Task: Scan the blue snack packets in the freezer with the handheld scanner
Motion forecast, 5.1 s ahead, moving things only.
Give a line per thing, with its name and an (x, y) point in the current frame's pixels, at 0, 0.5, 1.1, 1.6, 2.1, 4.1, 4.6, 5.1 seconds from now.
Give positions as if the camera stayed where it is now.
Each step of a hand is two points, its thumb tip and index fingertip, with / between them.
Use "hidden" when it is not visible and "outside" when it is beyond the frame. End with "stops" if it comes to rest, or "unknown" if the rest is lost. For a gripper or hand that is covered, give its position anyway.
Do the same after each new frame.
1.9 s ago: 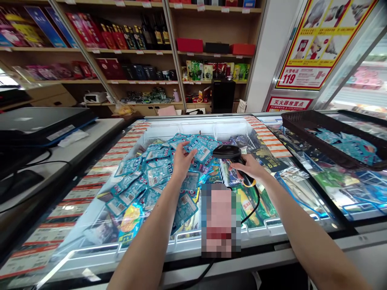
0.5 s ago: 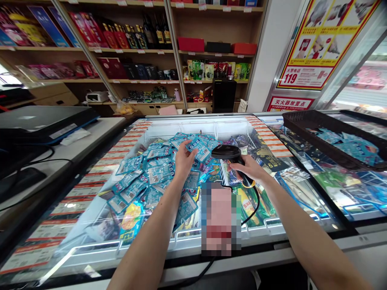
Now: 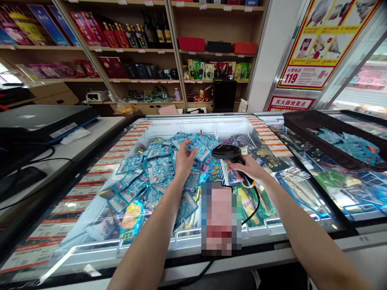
black handheld barcode scanner: (230, 155) (231, 154) (230, 153) (225, 150) (223, 149) (230, 147) (164, 133) (166, 134)
left hand: (198, 149)/(193, 141) (198, 149)/(192, 140) (190, 152)/(185, 142) (193, 152)/(191, 141) (196, 153)/(181, 129) (233, 165)/(227, 154) (174, 146)/(171, 145) (174, 146)/(174, 148)
right hand: (231, 166)/(229, 165) (231, 163)/(228, 163) (227, 157)/(228, 158) (226, 150)/(230, 163) (227, 156)/(241, 132) unknown

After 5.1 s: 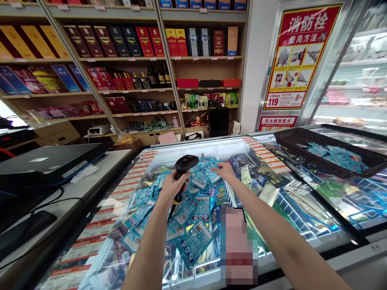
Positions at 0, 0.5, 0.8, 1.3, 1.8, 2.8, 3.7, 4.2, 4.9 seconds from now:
black handheld barcode scanner: (184, 165) (202, 175) (207, 178) (206, 178) (186, 168) (176, 169) (194, 174) (201, 179) (202, 178)
blue snack packet: (213, 173) (230, 166) (231, 166) (231, 167) (249, 167) (255, 170) stops
blue snack packet: hidden hidden hidden hidden hidden (216, 183) (229, 167) stops
left hand: (191, 174)/(190, 176) (205, 184)/(203, 186) (209, 188)/(207, 189) (208, 187)/(206, 190) (192, 177)/(190, 179) (183, 177)/(182, 179) (198, 185)/(195, 187) (204, 190)/(200, 193) (204, 189)/(200, 191)
right hand: (212, 169)/(216, 168) (235, 165)/(237, 165) (236, 165)/(238, 166) (236, 165)/(239, 166) (254, 164)/(254, 166) (219, 176)/(218, 172) (235, 167)/(238, 168) (237, 166)/(239, 168) (238, 165)/(240, 167)

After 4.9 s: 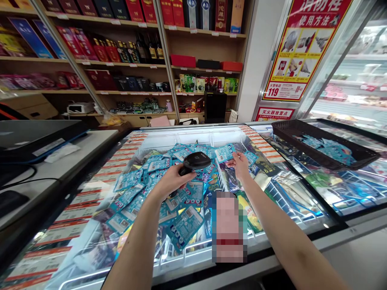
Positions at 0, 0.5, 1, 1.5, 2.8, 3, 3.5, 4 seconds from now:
black handheld barcode scanner: (195, 163) (185, 156) (183, 155) (179, 154) (188, 158) (191, 160) (197, 165) (197, 166)
blue snack packet: (225, 153) (247, 159) (251, 157) (256, 159) stops
left hand: (196, 174)/(192, 176) (191, 167)/(186, 171) (187, 166)/(183, 170) (184, 165)/(180, 169) (192, 170)/(186, 173) (193, 173)/(189, 175) (198, 178)/(194, 181) (199, 179)/(194, 182)
right hand: (233, 152)/(235, 155) (258, 155)/(259, 154) (246, 158)/(255, 155) (213, 170)/(217, 162) (235, 155)/(236, 152) stops

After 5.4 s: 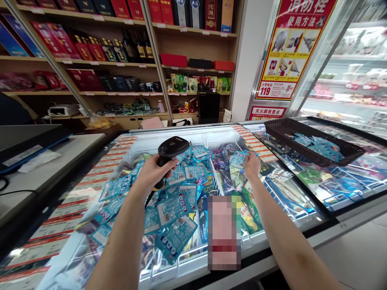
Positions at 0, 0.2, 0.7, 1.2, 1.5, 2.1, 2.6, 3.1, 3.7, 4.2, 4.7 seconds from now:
black handheld barcode scanner: (172, 150) (168, 152) (168, 158) (166, 159) (174, 161) (174, 161) (174, 161) (180, 163) (181, 162) (184, 165) (168, 157)
blue snack packet: hidden hidden (198, 154) (198, 154) (201, 155) (206, 152) (212, 149) (209, 151) (208, 151) (208, 150) (225, 149)
left hand: (178, 161)/(174, 165) (175, 165)/(171, 168) (174, 169)/(171, 171) (171, 171)/(168, 173) (177, 174)/(173, 174) (177, 174)/(173, 174) (177, 173)/(174, 174) (182, 173)/(178, 177) (183, 174)/(180, 177) (185, 177)/(181, 182) (174, 169)/(172, 172)
right hand: (248, 156)/(248, 153) (248, 155)/(248, 150) (222, 159)/(220, 154) (205, 163)/(203, 158) (204, 154)/(209, 157) (211, 152)/(215, 158) (216, 152)/(216, 157) (215, 153)/(213, 159) (213, 153)/(213, 159) (213, 153)/(212, 159) (229, 152)/(226, 156)

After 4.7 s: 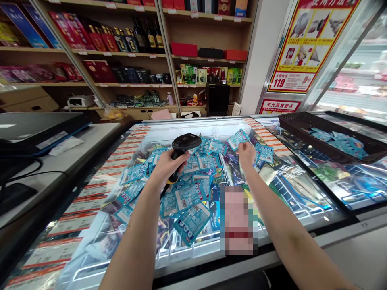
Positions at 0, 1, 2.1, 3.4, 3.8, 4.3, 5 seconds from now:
black handheld barcode scanner: (184, 145) (191, 146) (194, 149) (204, 156) (196, 150) stops
blue snack packet: (238, 140) (244, 146) hidden hidden hidden hidden hidden
blue snack packet: hidden (216, 148) (228, 149) (230, 148) (234, 147) (241, 149) (243, 151)
left hand: (190, 156)/(187, 160) (195, 156)/(191, 159) (198, 158)/(194, 161) (205, 167)/(199, 172) (200, 160)/(196, 161) stops
right hand: (242, 144)/(239, 148) (222, 155)/(222, 152) (234, 148)/(237, 141) (235, 145)/(238, 143) (242, 145)/(240, 144) (248, 151)/(245, 147) (215, 173)/(213, 158)

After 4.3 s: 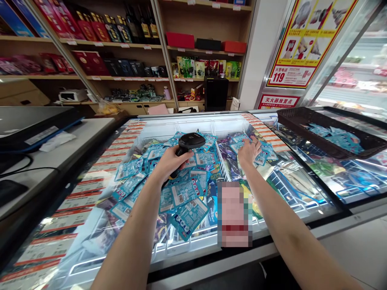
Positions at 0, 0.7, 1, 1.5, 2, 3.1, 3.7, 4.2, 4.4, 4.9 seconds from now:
blue snack packet: hidden (205, 158) (210, 155) (220, 150) (228, 142) (229, 141) (240, 144) stops
right hand: (245, 146)/(242, 142) (212, 168)/(210, 153) (217, 158)/(214, 155) (226, 147)/(225, 143) (233, 143)/(238, 141) (234, 141)/(240, 140) (251, 145)/(248, 140) (237, 147)/(239, 142) (229, 148)/(229, 139) (213, 152)/(210, 146)

